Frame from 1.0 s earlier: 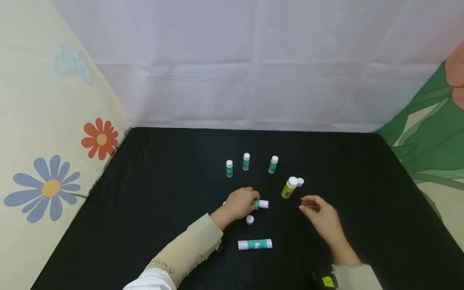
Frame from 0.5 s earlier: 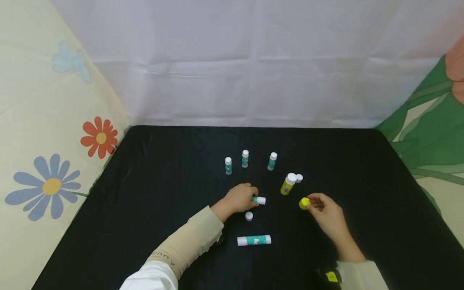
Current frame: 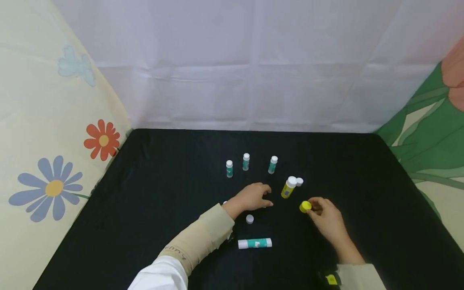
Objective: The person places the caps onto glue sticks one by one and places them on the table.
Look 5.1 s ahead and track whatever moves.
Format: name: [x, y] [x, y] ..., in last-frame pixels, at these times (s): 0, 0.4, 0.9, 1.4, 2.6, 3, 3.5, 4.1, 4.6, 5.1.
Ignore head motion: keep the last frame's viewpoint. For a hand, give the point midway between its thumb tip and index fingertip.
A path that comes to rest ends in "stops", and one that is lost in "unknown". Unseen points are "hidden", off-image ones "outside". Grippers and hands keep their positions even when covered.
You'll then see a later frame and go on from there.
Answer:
yellow glue stick: [289, 188] [289, 188] [289, 187] [289, 187] [288, 189] [287, 191] [286, 193] [284, 195] [284, 197] [283, 198]
yellow cap: [305, 207] [305, 207] [305, 207] [305, 206] [305, 208] [305, 206] [303, 199] [304, 198] [302, 199] [300, 201]
left hand: [282, 199] [290, 193] unknown
right hand: [319, 206] [318, 206] [317, 206] [315, 205] [314, 207] [315, 206] [316, 199] [317, 198] [314, 198] [312, 199]

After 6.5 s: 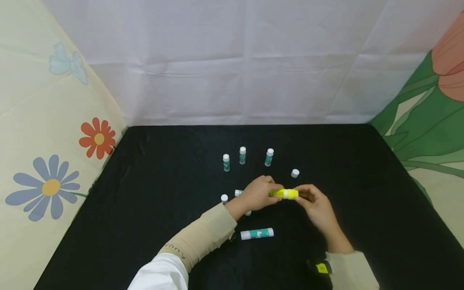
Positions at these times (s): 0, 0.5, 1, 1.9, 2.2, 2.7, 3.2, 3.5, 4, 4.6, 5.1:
yellow glue stick: [278, 193] [277, 194] [278, 195] [279, 196] [278, 195] [265, 191] [248, 183] stops
yellow cap: [293, 194] [292, 195] [290, 196] [292, 197] [291, 196] [277, 191] [260, 183] [254, 183] stops
left hand: [292, 195] [293, 196] [293, 197] [295, 198] [294, 196] [279, 191] [262, 185] [257, 184] stops
right hand: [306, 194] [304, 194] [303, 195] [304, 197] [303, 195] [299, 195] [293, 199] [287, 203] [269, 210] [259, 211] [257, 211]

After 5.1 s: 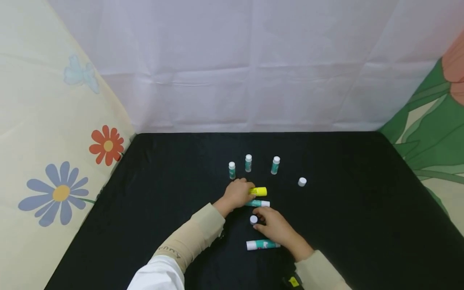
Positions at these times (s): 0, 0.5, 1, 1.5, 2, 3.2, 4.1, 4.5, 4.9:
white cap: [254, 219] [254, 219] [255, 220] [258, 222] [258, 222] [258, 208] [260, 200] stops
teal and white glue stick: [232, 170] [232, 170] [232, 170] [232, 169] [232, 168] [233, 182] [238, 189] [240, 189] [244, 194]
left hand: [264, 192] [257, 189] [238, 176] [243, 170] [243, 170] [245, 182] [250, 189] [252, 189] [257, 195]
right hand: [263, 220] [261, 221] [262, 223] [266, 224] [266, 223] [268, 209] [271, 201] stops

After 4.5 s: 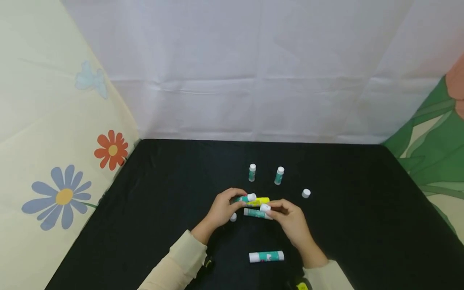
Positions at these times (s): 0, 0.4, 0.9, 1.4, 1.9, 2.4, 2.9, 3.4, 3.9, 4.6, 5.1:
white cap: [265, 208] [266, 208] [266, 208] [266, 211] [264, 213] [266, 216] [269, 222] [271, 227] [273, 229] [274, 231] [275, 233]
teal and white glue stick: [244, 199] [249, 204] [249, 206] [251, 209] [253, 213] [256, 216] [259, 222] [261, 227] [262, 228] [263, 230] [263, 232]
left hand: [257, 200] [261, 205] [263, 206] [263, 209] [266, 214] [269, 217] [272, 223] [273, 228] [270, 228] [258, 220] [247, 216]
right hand: [276, 208] [277, 209] [277, 209] [276, 211] [275, 213] [276, 217] [279, 222] [280, 227] [283, 231] stops

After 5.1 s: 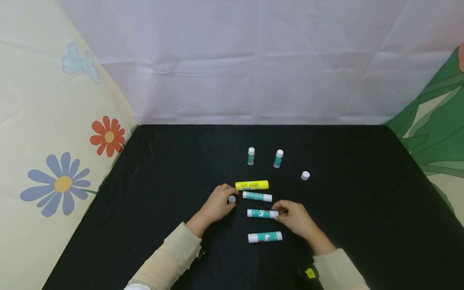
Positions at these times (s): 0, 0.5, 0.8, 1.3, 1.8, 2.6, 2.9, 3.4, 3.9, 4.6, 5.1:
white cap: [232, 200] [231, 200] [231, 199] [234, 198] [237, 198] [237, 198] [237, 199] [237, 198] [238, 197] stops
right hand: [284, 214] [287, 203] [290, 195] [291, 183] [289, 174] [292, 164] [292, 161] [290, 158] [289, 157] [290, 161] [289, 163]

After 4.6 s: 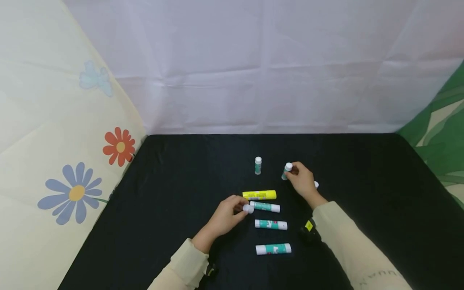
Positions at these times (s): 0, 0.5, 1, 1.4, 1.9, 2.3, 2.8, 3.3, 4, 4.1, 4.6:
white cap: [248, 209] [248, 207] [247, 203] [246, 200] [246, 199] [246, 197] [246, 197] [246, 197] [249, 197] stops
teal and white glue stick: [286, 171] [287, 173] [285, 176] [283, 180] [280, 184] [277, 187] [273, 190] [271, 193] [267, 198] stops
left hand: [258, 210] [258, 208] [256, 204] [255, 201] [254, 199] [254, 197] [253, 197] [254, 197] [256, 197] stops
right hand: [298, 171] [297, 173] [294, 177] [291, 180] [288, 184] [284, 186] [279, 190] [276, 194] [272, 199] stops

